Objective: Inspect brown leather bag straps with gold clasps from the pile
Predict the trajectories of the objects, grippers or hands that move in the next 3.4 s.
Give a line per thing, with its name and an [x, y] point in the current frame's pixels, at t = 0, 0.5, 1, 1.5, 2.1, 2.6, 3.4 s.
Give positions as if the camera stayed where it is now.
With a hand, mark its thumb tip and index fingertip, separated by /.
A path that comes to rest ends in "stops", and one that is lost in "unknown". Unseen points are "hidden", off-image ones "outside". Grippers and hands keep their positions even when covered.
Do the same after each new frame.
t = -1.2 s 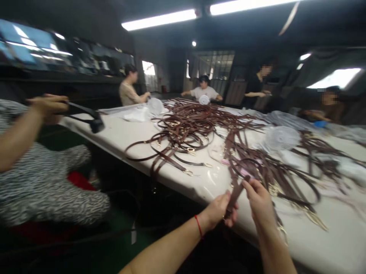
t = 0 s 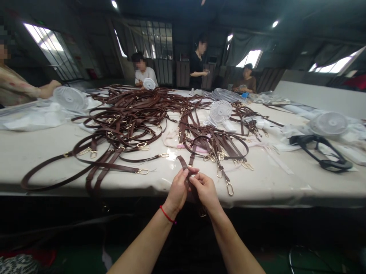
brown leather strap with gold buckle and clasps: [191, 183] [189, 179] [190, 185] [188, 180] [202, 186] [185, 175] [230, 169]
left hand: [189, 170]/[194, 171] [188, 172]/[195, 173] [190, 178]/[195, 177] [184, 170]/[185, 167] [207, 192]/[212, 198] [177, 165]/[184, 166] [203, 174]/[205, 176]
right hand: [189, 177]/[193, 184] [191, 178]/[193, 186] [189, 180]/[193, 187] [190, 185]/[193, 191] [195, 168]/[197, 171] [206, 212]/[204, 214] [228, 164]/[226, 161]

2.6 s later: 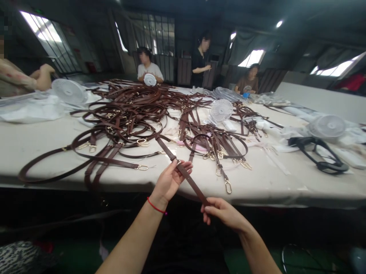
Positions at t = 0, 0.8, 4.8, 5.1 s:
brown leather strap with gold buckle and clasps: [184, 172] [230, 167] hidden hidden
left hand: [177, 161]/[183, 163] [202, 171]/[204, 173] unknown
right hand: [204, 208]/[202, 211] [228, 162]/[226, 158] [217, 183]/[210, 180] [219, 153]/[216, 153]

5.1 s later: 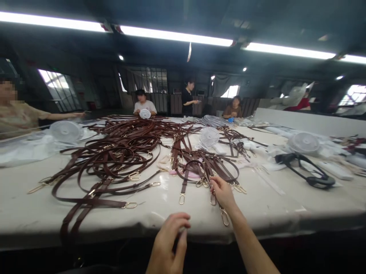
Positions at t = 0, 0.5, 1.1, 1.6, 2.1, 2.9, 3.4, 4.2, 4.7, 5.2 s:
long brown leather strap: hidden hidden [188, 166] [193, 224] [202, 231] [238, 222] [220, 205] [221, 219] [231, 233] [231, 234]
short brown leather buckle strap: hidden hidden hidden hidden hidden hidden [183, 177] [194, 201] [196, 209] [196, 209]
left hand: [183, 221]/[188, 218] [171, 168]/[171, 167] [177, 163]/[180, 167] [183, 186]/[185, 187] [193, 194]/[196, 199] [188, 173]/[192, 170] [176, 164]/[179, 167] [179, 175]/[181, 173] [174, 174]/[177, 173] [168, 172]/[174, 173]
right hand: [211, 180]/[209, 180] [189, 175]/[189, 175] [196, 166]/[195, 168] [210, 271]/outside [244, 269]/[243, 266] [236, 219]/[230, 229] [217, 198]/[213, 198] [212, 220]/[213, 225] [222, 237]/[221, 240] [222, 238]/[222, 240]

